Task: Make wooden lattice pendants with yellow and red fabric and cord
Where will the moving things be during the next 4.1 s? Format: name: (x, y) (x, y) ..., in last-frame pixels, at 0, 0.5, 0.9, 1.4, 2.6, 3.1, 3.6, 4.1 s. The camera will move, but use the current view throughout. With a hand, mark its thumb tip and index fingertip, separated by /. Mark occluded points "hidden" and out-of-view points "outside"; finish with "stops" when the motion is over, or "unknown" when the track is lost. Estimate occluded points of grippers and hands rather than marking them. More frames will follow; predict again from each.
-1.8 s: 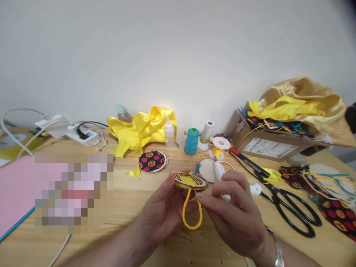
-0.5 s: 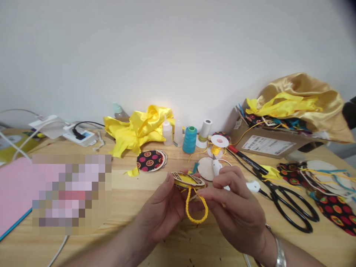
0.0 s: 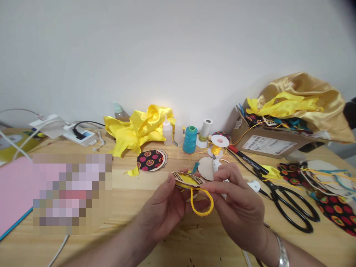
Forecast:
right hand: (208, 187)/(201, 188) (208, 188)/(199, 192) (204, 189)/(199, 184) (204, 190)/(199, 182) (209, 191)/(199, 197) (208, 188)/(200, 189) (208, 189)/(203, 189) (207, 190)/(202, 193)

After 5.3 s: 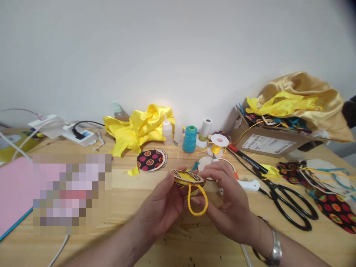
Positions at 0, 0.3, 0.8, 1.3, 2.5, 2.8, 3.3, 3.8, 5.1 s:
wooden lattice pendant with yellow fabric and cord loop: (187, 177) (184, 173) (180, 172) (179, 172) (182, 173) (182, 173) (181, 172) (179, 170) (171, 164)
white hot glue gun: (246, 185) (246, 185) (224, 178) (279, 155) (240, 201) (238, 201) (237, 201) (235, 199) (228, 193)
left hand: (175, 170)/(187, 169) (170, 164)/(185, 167) (167, 161)/(180, 167) (166, 161)/(180, 168) (169, 164)/(185, 167) (169, 164)/(185, 167) (168, 165)/(183, 167) (166, 165)/(179, 163) (162, 164)/(165, 148)
right hand: (202, 195)/(200, 177) (234, 181)/(218, 168) (238, 184)/(222, 175) (266, 166)/(260, 147) (228, 210)/(225, 205) (227, 211)/(226, 206) (225, 211)/(225, 208) (224, 209)/(228, 209) (214, 198)/(224, 207)

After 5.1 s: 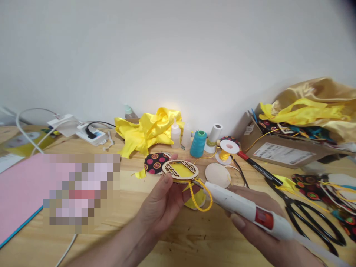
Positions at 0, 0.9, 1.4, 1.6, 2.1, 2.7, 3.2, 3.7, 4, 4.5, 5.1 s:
white hot glue gun: (248, 210) (246, 208) (248, 211) (250, 212) (250, 209) (256, 207) (252, 207) (253, 207) (250, 208) (251, 214) (257, 214)
left hand: (173, 170)/(174, 152) (175, 174)/(174, 151) (177, 168)/(178, 152) (176, 171)/(178, 153) (176, 171)/(180, 154) (173, 167)/(181, 155) (175, 169)/(183, 157) (175, 170)/(183, 158) (176, 171)/(184, 159) (177, 173)/(183, 157) (176, 170)/(182, 155)
right hand: (228, 211)/(238, 223) (227, 212)/(245, 229) (227, 214)/(244, 226) (229, 214)/(247, 228) (230, 214)/(247, 231) (236, 212)/(247, 228) (233, 211)/(244, 225) (233, 211)/(246, 224) (233, 213)/(245, 229) (231, 216)/(243, 228) (236, 218)/(252, 230)

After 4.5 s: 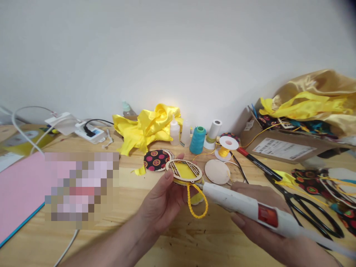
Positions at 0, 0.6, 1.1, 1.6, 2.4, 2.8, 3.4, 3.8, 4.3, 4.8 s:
wooden lattice pendant with yellow fabric and cord loop: (184, 171) (182, 168) (185, 171) (182, 168) (182, 172) (187, 175) (193, 180) (197, 179) (194, 181) (199, 184)
white hot glue gun: (250, 208) (256, 208) (254, 207) (262, 194) (269, 182) stops
left hand: (175, 169)/(182, 153) (175, 165)/(181, 151) (176, 168)/(183, 152) (178, 165)/(181, 149) (174, 167)/(182, 152) (180, 171)/(188, 155) (185, 178)/(196, 162) (184, 169)/(199, 171) (193, 177)/(195, 171) (197, 179)/(198, 172)
right hand: (230, 210)/(242, 222) (235, 212)/(251, 224) (236, 210)/(253, 227) unknown

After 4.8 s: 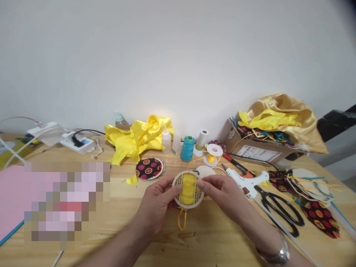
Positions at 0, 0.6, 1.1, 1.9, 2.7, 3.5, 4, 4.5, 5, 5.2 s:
wooden lattice pendant with yellow fabric and cord loop: (188, 189) (193, 194) (191, 192) (252, 149) (218, 163) (212, 168) (201, 182) (194, 195) (195, 198) (194, 198)
yellow fabric-covered disc: hidden hidden hidden (184, 192) (187, 193) (190, 197) stops
left hand: (187, 184)/(188, 178) (191, 189)/(192, 181) (189, 187)/(189, 178) (186, 209)/(180, 171) (184, 205)/(186, 171) (185, 188)/(182, 177) (184, 181)/(189, 177) (189, 190)/(192, 184) (193, 203)/(196, 178) (193, 205)/(196, 180)
right hand: (196, 181)/(197, 189) (196, 183)/(197, 190) (197, 184)/(200, 192) (257, 153)/(256, 156) (227, 164)/(226, 168) (219, 167)/(218, 170) (209, 178)/(210, 182) (200, 187)/(203, 192) (200, 189)/(203, 193) (200, 190)/(202, 194)

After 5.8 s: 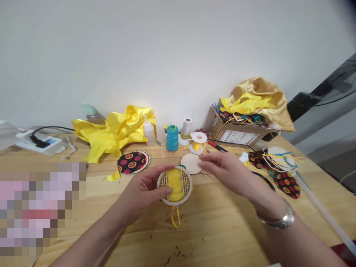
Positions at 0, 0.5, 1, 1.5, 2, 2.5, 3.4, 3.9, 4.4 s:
wooden lattice pendant with yellow fabric and cord loop: (175, 185) (166, 174) (157, 165) (152, 161) (153, 161) (154, 161) (152, 159) stops
white hot glue gun: (243, 158) (223, 165) (275, 121) (200, 163) (194, 173) (194, 172) (194, 171) (187, 179) (188, 186)
left hand: (174, 188)/(174, 166) (165, 178)/(163, 157) (156, 169)/(153, 149) (150, 163)/(145, 146) (152, 163)/(148, 147) (152, 164)/(148, 147) (152, 162)/(147, 146) stops
right hand: (201, 164)/(199, 169) (228, 164)/(223, 165) (261, 135)/(254, 128) (198, 170)/(202, 172) (188, 180)/(201, 183) (187, 179)/(201, 182) (187, 179)/(201, 182) (183, 189)/(196, 190) (184, 199)/(200, 195)

